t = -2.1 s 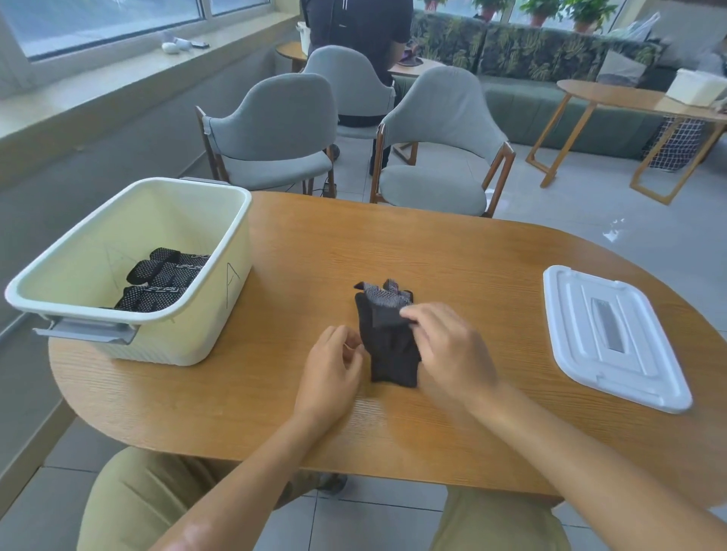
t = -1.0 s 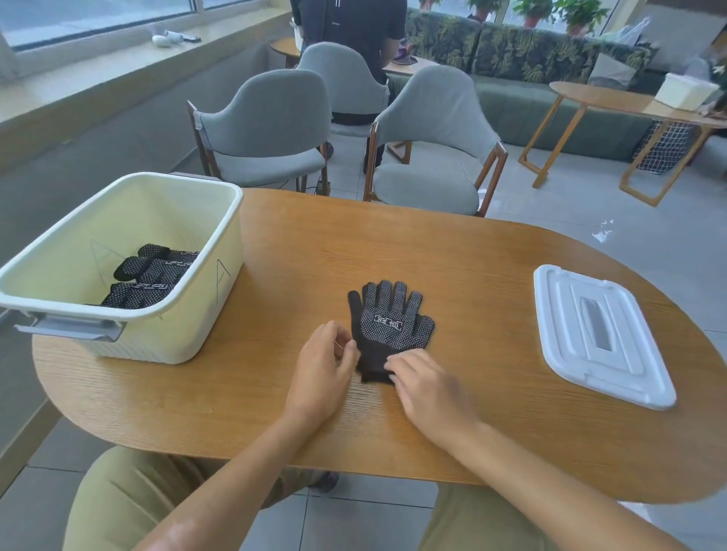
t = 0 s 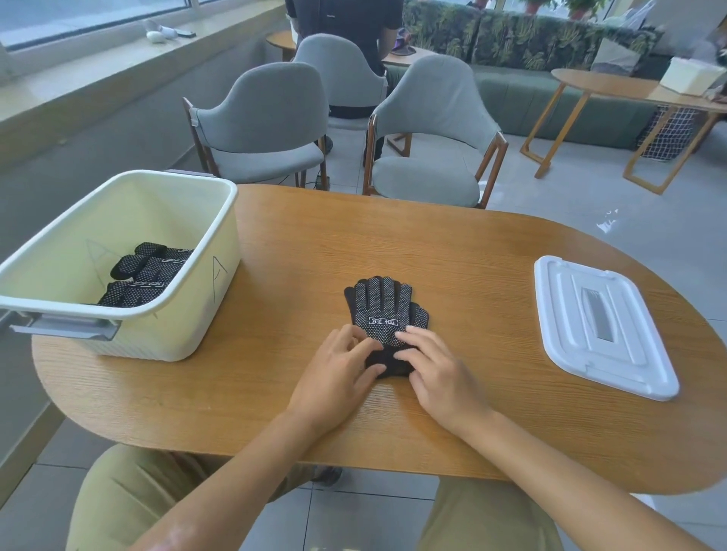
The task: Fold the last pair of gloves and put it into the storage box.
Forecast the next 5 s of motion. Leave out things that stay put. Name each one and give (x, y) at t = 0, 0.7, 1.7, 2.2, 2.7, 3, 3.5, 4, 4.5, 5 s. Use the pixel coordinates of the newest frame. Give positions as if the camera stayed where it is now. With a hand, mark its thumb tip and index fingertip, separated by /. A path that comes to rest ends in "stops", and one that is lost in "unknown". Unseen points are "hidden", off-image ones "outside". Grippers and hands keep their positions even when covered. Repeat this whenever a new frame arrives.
black dotted work glove: (383, 324) (381, 228) (384, 322) (386, 324) (380, 333) (379, 336) (378, 329) (377, 327) (379, 328) (377, 335)
black work glove: (418, 318) (418, 318) (418, 318) (412, 336) (394, 356) (383, 375) (380, 354) stops
left hand: (382, 364)/(379, 345) (379, 192)/(381, 197) (373, 366)/(380, 349) (382, 373)/(377, 366) (368, 379)/(367, 371) (358, 387)/(363, 364) (365, 343)/(353, 343) (369, 355)/(364, 345) (361, 358)/(362, 351) (361, 354)/(358, 344)
right hand: (417, 367)/(398, 356) (406, 197)/(403, 197) (418, 367)/(407, 353) (421, 382)/(409, 359) (408, 386)/(400, 368) (401, 391)/(396, 372) (391, 345)/(399, 345) (398, 363)/(392, 347) (403, 368)/(394, 351) (392, 361)/(396, 343)

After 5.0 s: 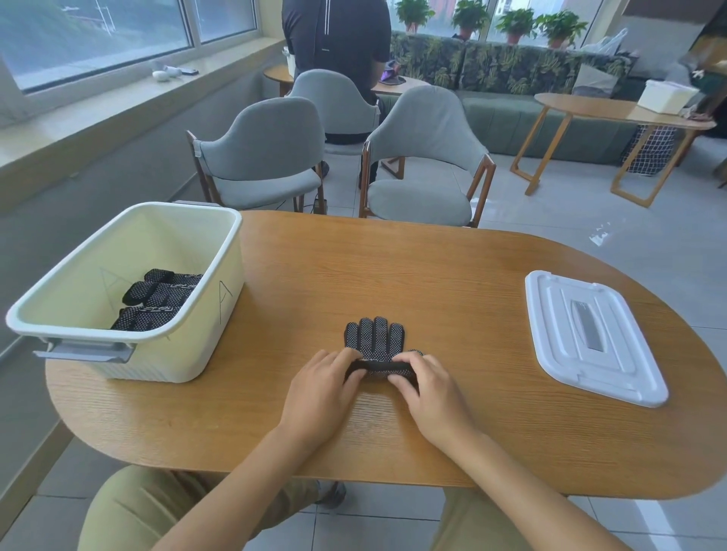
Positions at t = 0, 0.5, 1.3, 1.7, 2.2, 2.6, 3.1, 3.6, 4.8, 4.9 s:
black dotted work glove: (376, 351) (377, 348) (374, 361) (375, 355) (378, 349) (377, 351) (367, 345) (302, 290) (118, 253) (126, 262)
black work glove: (378, 366) (376, 356) (374, 369) (375, 360) (377, 353) (378, 355) (370, 349) (316, 292) hidden hidden
left hand: (362, 370)/(358, 360) (362, 344)/(358, 337) (359, 382)/(361, 359) (362, 358)/(359, 340) (368, 340)/(360, 328) (365, 338)/(364, 333) (354, 333)/(356, 330) (295, 273)/(298, 270) (176, 265)/(175, 256) (180, 273)/(175, 267)
right hand: (391, 376)/(394, 358) (391, 351)/(393, 338) (391, 380)/(390, 362) (390, 365)/(397, 350) (387, 345)/(396, 325) (391, 343)/(384, 333) (386, 338)/(377, 330) (333, 278)/(325, 272) (199, 253)/(200, 256) (200, 262)/(210, 266)

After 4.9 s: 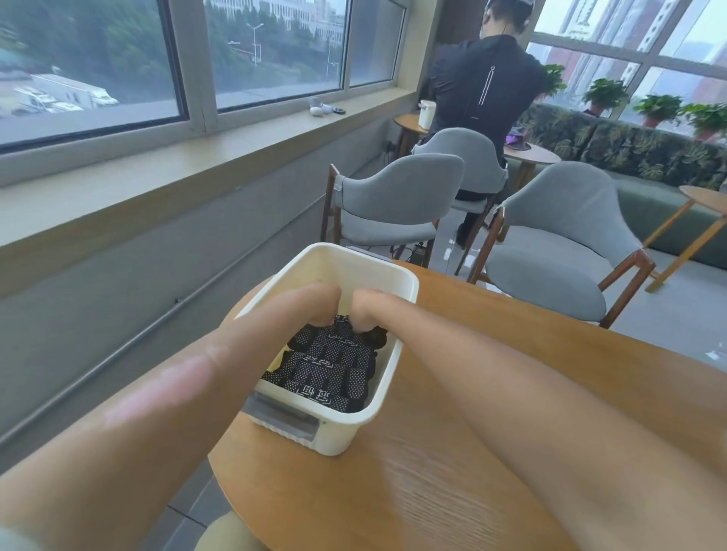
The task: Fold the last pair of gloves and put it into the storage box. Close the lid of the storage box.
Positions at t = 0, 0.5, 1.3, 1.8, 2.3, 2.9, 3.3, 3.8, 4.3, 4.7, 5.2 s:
black dotted work glove: (342, 327) outside outside outside outside outside outside hidden hidden hidden hidden
cream plastic storage box: (331, 352) (331, 352) (367, 374) (551, 455) (609, 481) stops
white plastic lid with grey handle: outside outside outside outside outside outside outside (661, 467) (601, 449) (622, 457) (600, 447)
left hand: (334, 319)/(326, 309) (354, 308)/(347, 296) (446, 366)/(421, 373) (640, 456)/(624, 459) (697, 440)/(634, 451) (616, 420)/(585, 451) (588, 400)/(548, 428) (537, 390)/(501, 424) (611, 500)/(592, 486) outside/(650, 505) outside/(642, 500)
right hand: (360, 315)/(368, 322) (373, 296)/(366, 293) (620, 420)/(614, 414) outside outside outside outside (682, 438)/(642, 427) (581, 399)/(588, 415) (585, 323)/(594, 322) (572, 330)/(574, 333)

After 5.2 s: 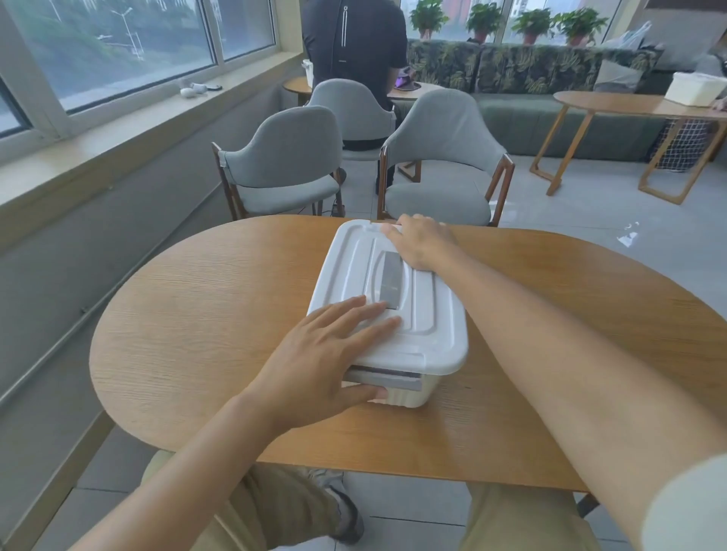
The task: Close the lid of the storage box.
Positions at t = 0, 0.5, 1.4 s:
left hand: (389, 388)/(397, 313) (391, 365)/(393, 318) (399, 272)/(373, 283)
right hand: (388, 222)/(403, 228) (393, 222)/(404, 235) (405, 229)/(413, 242)

